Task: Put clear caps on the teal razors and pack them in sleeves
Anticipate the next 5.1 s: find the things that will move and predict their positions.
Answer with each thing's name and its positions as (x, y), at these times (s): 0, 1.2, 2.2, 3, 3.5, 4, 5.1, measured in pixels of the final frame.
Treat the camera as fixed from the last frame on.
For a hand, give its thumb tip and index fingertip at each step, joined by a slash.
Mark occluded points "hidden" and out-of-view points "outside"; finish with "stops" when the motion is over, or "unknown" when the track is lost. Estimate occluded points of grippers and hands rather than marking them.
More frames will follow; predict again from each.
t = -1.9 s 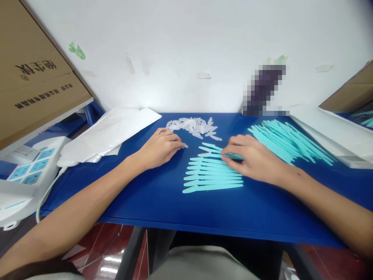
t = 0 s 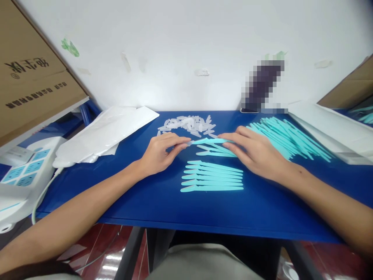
teal razor: (213, 165) (217, 163) (217, 149) (224, 139) (223, 141) (221, 147) (221, 149)
clear plastic cap: hidden (187, 147) (190, 151) (204, 138) (204, 139) (201, 147) hidden
left hand: (186, 146)/(193, 143) (185, 150)/(186, 148) (193, 154)/(193, 149) unknown
right hand: (228, 145)/(218, 138) (222, 163)/(220, 164) (225, 152)/(217, 149) (231, 143)/(223, 139) (230, 145)/(222, 139) (229, 148)/(231, 153) (224, 151)/(219, 151)

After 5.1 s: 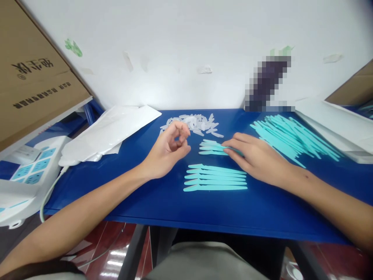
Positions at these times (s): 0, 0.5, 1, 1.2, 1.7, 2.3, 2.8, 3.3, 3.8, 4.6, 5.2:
teal razor: (224, 148) (232, 158) hidden hidden hidden hidden hidden hidden hidden hidden hidden
teal razor: (217, 168) (217, 168) (217, 168) (217, 168) (217, 168) (219, 163) (224, 138) (231, 136) (231, 137) (237, 137) (226, 155)
clear plastic cap: (217, 135) (217, 135) (217, 135) (217, 135) (217, 135) (217, 135) hidden hidden hidden (221, 139) (209, 155)
left hand: (194, 147)/(189, 139) (199, 181)/(202, 160) (204, 183)/(202, 165) (201, 182)/(200, 166) (201, 181)/(199, 163) (198, 172)/(194, 156) (189, 145)/(182, 136) (200, 162)/(198, 148) (209, 172)/(205, 163) (201, 158)/(194, 152) (209, 160)/(207, 161)
right hand: (227, 150)/(223, 150) (230, 144)/(222, 139) (225, 155)/(219, 152) (226, 154)/(218, 153) (223, 166)/(216, 164) (222, 163)/(219, 165) (233, 139)/(227, 137) (223, 137)/(222, 138) (222, 139)/(223, 139) (231, 139)/(227, 139) (220, 155)/(217, 154)

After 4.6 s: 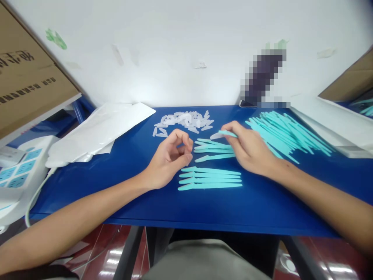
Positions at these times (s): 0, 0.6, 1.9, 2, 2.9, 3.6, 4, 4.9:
teal razor: (231, 135) (217, 154) (217, 152) hidden hidden hidden hidden hidden
teal razor: (211, 170) (211, 170) (211, 170) (211, 170) (211, 170) (210, 168) (210, 165) (213, 149)
clear plastic cap: (216, 136) (203, 154) (201, 150) hidden hidden hidden hidden hidden
clear plastic cap: hidden hidden hidden (161, 131) (161, 131) (161, 131) (161, 131) (175, 148)
left hand: (195, 157)/(187, 150) (203, 158)/(201, 159) (196, 154)/(200, 150) (191, 149)/(191, 147) (153, 121)/(137, 129) (155, 125)/(138, 131) (156, 127)/(140, 131) (177, 150)/(176, 148)
right hand: (226, 136)/(221, 136) (214, 153)/(211, 152) (215, 152)/(209, 149) (218, 150)/(211, 144) (216, 171)/(217, 176) (217, 167)/(212, 168) (219, 163)/(215, 166) (221, 152)/(216, 152)

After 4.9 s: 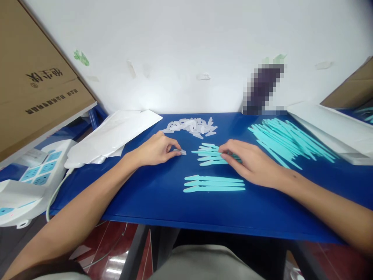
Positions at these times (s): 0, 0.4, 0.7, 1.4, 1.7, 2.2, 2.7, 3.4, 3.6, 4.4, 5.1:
teal razor: (214, 178) (214, 178) (214, 178) (214, 178) (214, 178) (214, 178) (214, 178) (214, 178) (213, 174) (217, 147) (221, 146)
clear plastic cap: (181, 152) (185, 157) (186, 159) (191, 153) (192, 150) (195, 150) hidden hidden hidden hidden hidden
left hand: (182, 154)/(182, 152) (186, 160)/(184, 159) (188, 161)/(187, 159) (190, 154)/(193, 155) (189, 152)/(193, 151) (194, 152)/(199, 150) (190, 145)/(195, 140) (187, 144)/(189, 139) (190, 145)/(190, 145) (189, 139)/(183, 139) (192, 148)/(185, 146)
right hand: (225, 156)/(219, 156) (225, 153)/(218, 150) (223, 155)/(216, 153) (224, 155)/(218, 155) (228, 152)/(219, 149) (225, 154)/(217, 151) (226, 153)/(219, 151) (219, 175)/(216, 176) (219, 175)/(219, 178) (229, 155)/(224, 156) (230, 150)/(227, 151)

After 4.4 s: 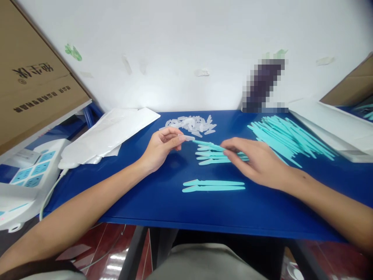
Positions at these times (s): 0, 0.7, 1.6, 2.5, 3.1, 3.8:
teal razor: (217, 146) (220, 145) (224, 149) hidden hidden hidden
clear plastic cap: (189, 138) (193, 144) hidden hidden hidden hidden
left hand: (188, 138)/(182, 138) (190, 147)/(184, 145) (184, 171)/(182, 150) (195, 178)/(186, 160) (195, 178)/(184, 161) (164, 135)/(152, 140)
right hand: (229, 154)/(223, 155) (229, 148)/(227, 150) (227, 151)/(225, 150) (218, 179)/(217, 178) (218, 181)/(217, 179) (219, 178)/(223, 179)

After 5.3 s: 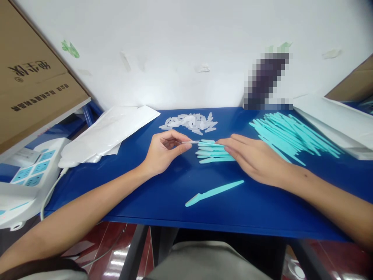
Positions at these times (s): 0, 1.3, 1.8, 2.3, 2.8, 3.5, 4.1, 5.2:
teal razor: (215, 191) (214, 191) (214, 176) (220, 144) (221, 153) hidden hidden hidden
clear plastic cap: hidden hidden (186, 145) (191, 143) (201, 153) hidden hidden hidden
left hand: (194, 147)/(189, 144) (193, 154)/(203, 139) (184, 146)/(187, 143) (191, 145)/(191, 145) (201, 159)/(202, 157) (196, 190)/(192, 162) (198, 176)/(188, 153) (198, 183)/(193, 160)
right hand: (227, 149)/(216, 145) (220, 193)/(220, 193) (220, 173)/(222, 175) (228, 148)/(216, 142) (227, 154)/(210, 150) (225, 167)/(218, 151) (224, 171)/(214, 146) (225, 166)/(214, 145)

